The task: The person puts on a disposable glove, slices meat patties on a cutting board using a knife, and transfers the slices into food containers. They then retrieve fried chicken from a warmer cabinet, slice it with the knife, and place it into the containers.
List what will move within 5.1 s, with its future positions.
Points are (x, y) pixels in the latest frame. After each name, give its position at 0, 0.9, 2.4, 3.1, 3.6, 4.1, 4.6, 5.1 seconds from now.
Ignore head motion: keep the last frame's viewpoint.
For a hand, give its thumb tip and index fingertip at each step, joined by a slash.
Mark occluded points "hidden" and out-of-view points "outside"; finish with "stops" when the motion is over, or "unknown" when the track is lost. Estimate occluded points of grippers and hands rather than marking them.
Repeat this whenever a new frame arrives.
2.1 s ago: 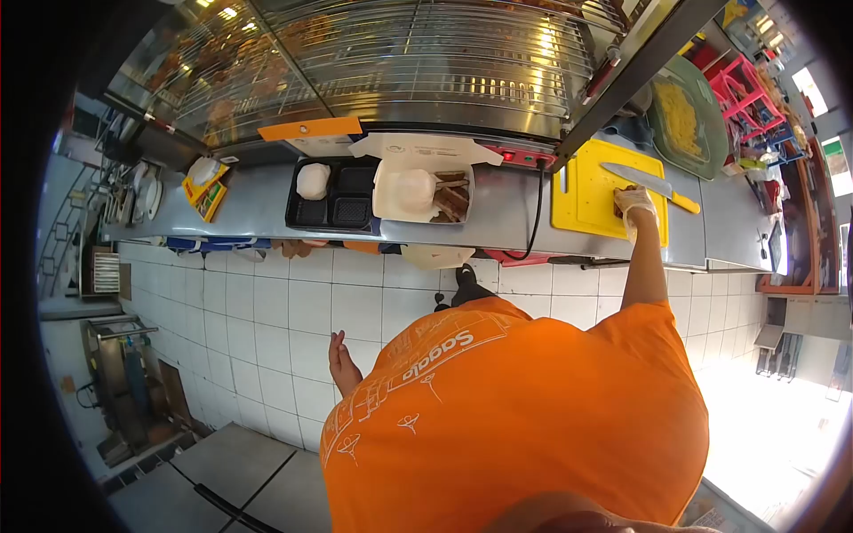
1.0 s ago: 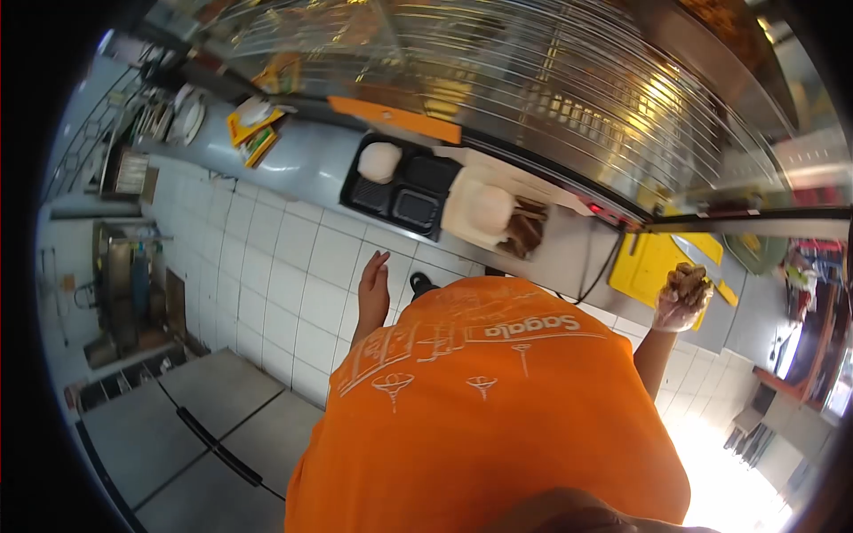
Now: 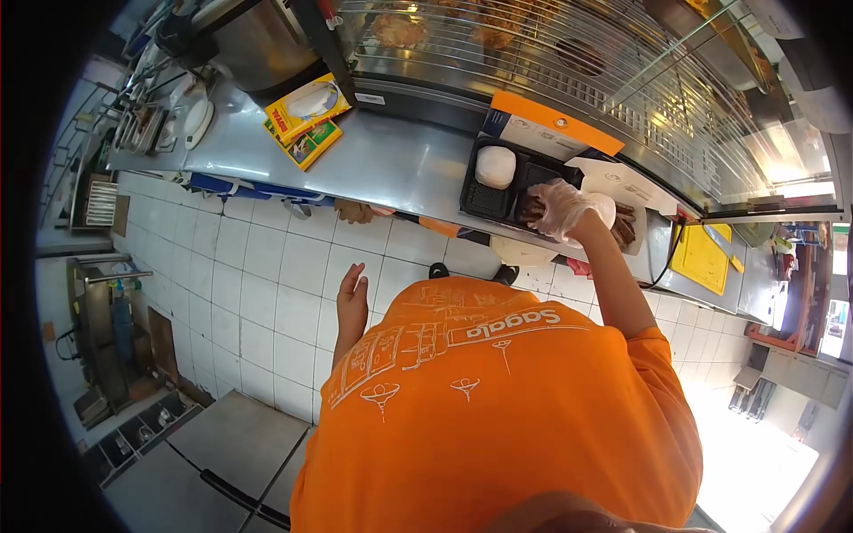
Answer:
dark meat patty piece: hidden hidden hidden hidden (556, 185) (729, 225) (754, 228) (757, 168)
sliding glass warmer door: (693, 127) (693, 127) (693, 127) (693, 127) (693, 127) (693, 127) (714, 138) (693, 110)
left hand: (363, 280)/(363, 266) (379, 252)/(383, 242) (447, 223)/(443, 201) (386, 238)/(385, 224) (366, 227)/(368, 214) (385, 217)/(386, 203) (465, 218)/(462, 206) (494, 237)/(490, 222)
right hand: (535, 220)/(532, 191) (538, 216)/(541, 213) (543, 225)/(539, 193) (546, 221)/(540, 201) (550, 200)/(553, 189) (753, 232)/(746, 206) (766, 232)/(768, 201) (753, 174)/(754, 164)

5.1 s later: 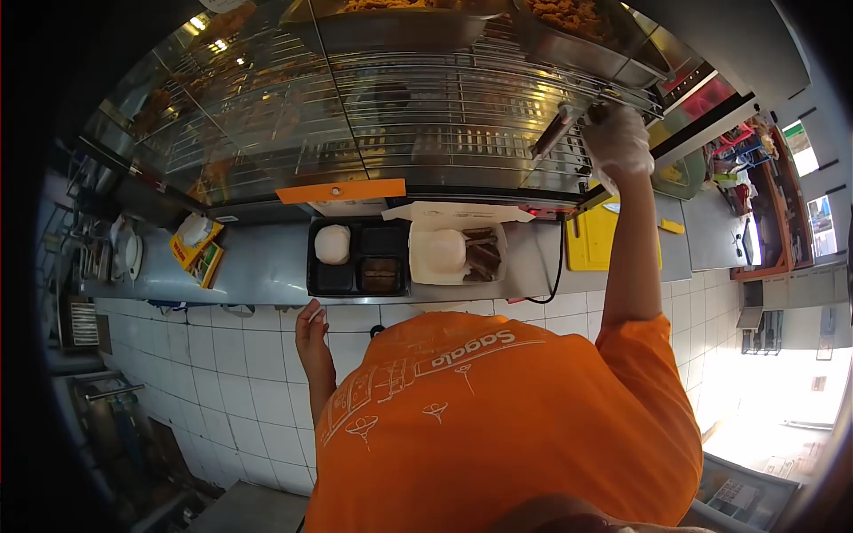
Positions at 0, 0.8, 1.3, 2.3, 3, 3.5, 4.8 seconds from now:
sliding glass warmer door: (446, 107) (446, 107) (449, 108) (506, 101) (511, 112) stops
sliding glass warmer door: (247, 120) (247, 120) (247, 120) (247, 120) (247, 120) (247, 120) (283, 114)
left hand: (316, 317)/(315, 303) (316, 329)/(313, 314) (352, 312)/(349, 300) (323, 314)/(321, 301) (228, 303)/(232, 290) (172, 258)/(173, 246) (197, 157)/(204, 153)
right hand: (595, 125)/(599, 112) (611, 138)/(623, 126) (535, 131)/(548, 151) (635, 148)/(637, 176) (435, 235)/(453, 235) (385, 283)/(379, 271) (121, 226)/(109, 216)

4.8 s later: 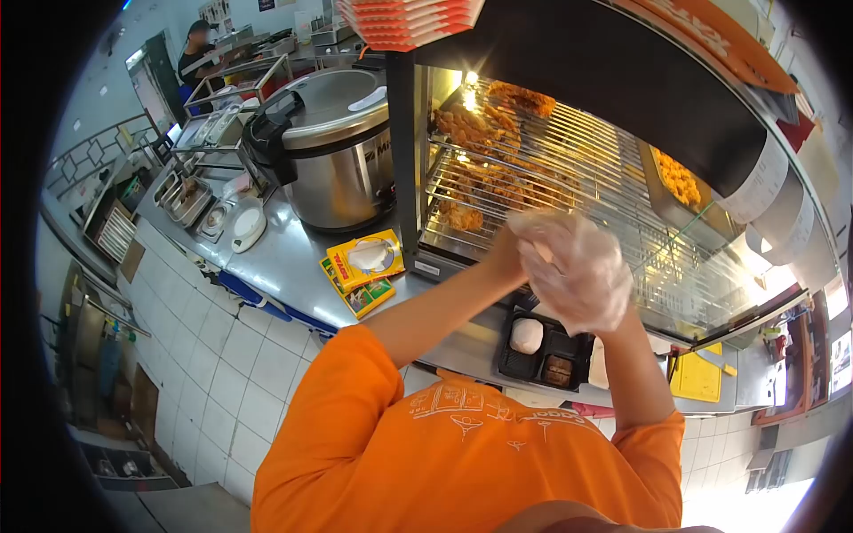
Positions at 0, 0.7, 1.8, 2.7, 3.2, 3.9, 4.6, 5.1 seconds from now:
fried chicken fillet: (513, 96) (513, 96) (560, 123) (677, 351) (713, 375) (704, 371) stops
sliding glass warmer door: (606, 233) (661, 217) (655, 253) (568, 219) (484, 186) (624, 209) stops
left hand: (567, 230)/(560, 228) (605, 263)/(603, 263) (606, 258)/(602, 252) (494, 205)/(478, 207) (426, 181)/(391, 194) (652, 287)/(632, 296) (748, 380)/(739, 387) (753, 385)/(745, 393)
right hand: (537, 250)/(528, 226) (552, 67)/(559, 56) (589, 131)/(570, 136) (702, 367)/(679, 354) (719, 383)/(710, 379) (710, 375)/(706, 384) (712, 377)/(709, 372) (715, 374)/(711, 371)

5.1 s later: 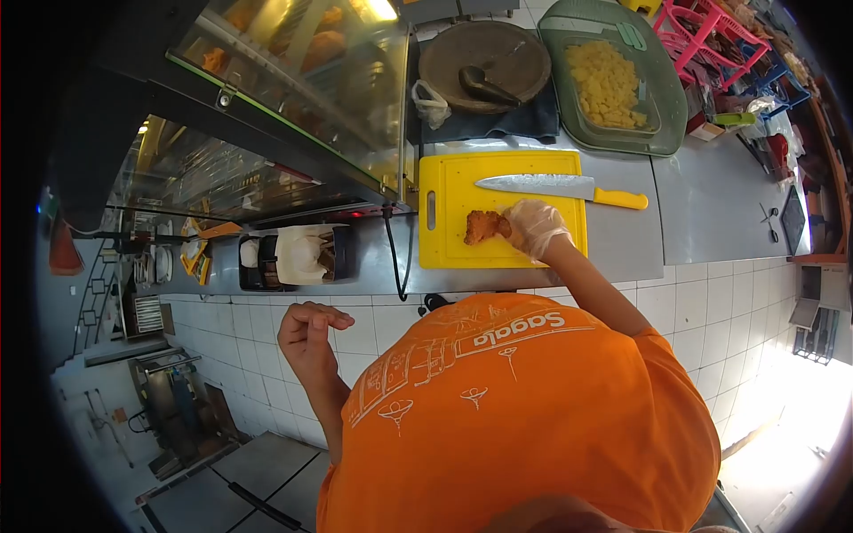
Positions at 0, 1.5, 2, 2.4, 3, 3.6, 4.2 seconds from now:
yellow-handled knife: (562, 188) (532, 216) (531, 222) (534, 226) (534, 223) (528, 227) (527, 222)
fried chicken fillet: (488, 225) (502, 223) (509, 225) stops
left hand: (316, 312)/(324, 320) (490, 252)/(473, 229) (488, 225)/(479, 192) (490, 204)/(503, 172) (488, 199)/(504, 177) (474, 199)/(493, 176) (476, 198)/(492, 177)
right hand: (505, 226)/(513, 218) (562, 273)/(567, 269) (564, 281)/(568, 273) (563, 280)/(568, 275) (566, 279)/(570, 273) (555, 275)/(557, 273) (555, 276)/(558, 270)

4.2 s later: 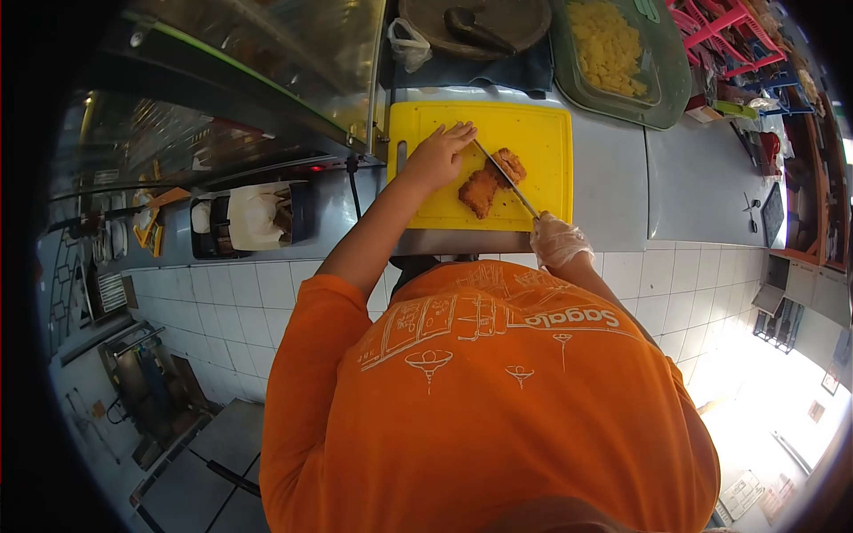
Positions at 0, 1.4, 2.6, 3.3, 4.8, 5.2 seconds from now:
yellow-handled knife: (509, 181) (494, 180) (495, 188) (500, 202) (493, 212) (491, 211)
left hand: (455, 152)/(475, 129) (481, 214)/(460, 165) (459, 179)/(463, 146) (466, 194)/(467, 158) (448, 202)/(455, 171) (450, 194)/(457, 169)
right hand: (537, 242)/(540, 235) (534, 223)/(546, 231) (522, 237)/(530, 236) (529, 249)/(541, 252) (519, 259)/(530, 257) (519, 253)/(525, 253)

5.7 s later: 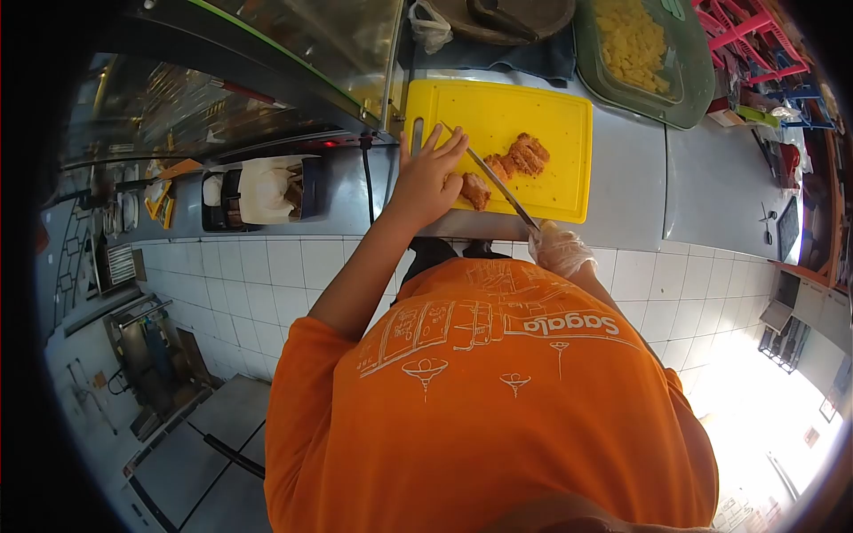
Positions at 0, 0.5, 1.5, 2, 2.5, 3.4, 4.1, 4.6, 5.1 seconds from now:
yellow-handled knife: (498, 185) (497, 208) (566, 122) (538, 139) stops
fried chicken fillet: (507, 168) (507, 168) (507, 168) (462, 172) (483, 152) (226, 186) (211, 185) (219, 183) (214, 194)
left hand: (450, 172)/(464, 138) (436, 194)/(450, 162) (391, 241)/(387, 201) (356, 284)/(356, 251) (286, 310)/(286, 286) (247, 351)/(245, 339) (210, 278)/(210, 265) (180, 248)/(183, 238) (194, 242)/(198, 233)
right hand: (531, 235)/(543, 242) (525, 247)/(534, 248) (580, 163)/(603, 150) (455, 182)/(466, 158) (476, 155)/(481, 136) (236, 196)/(226, 186) (210, 195)/(211, 186) (216, 197)/(221, 188) (209, 197)/(219, 188)

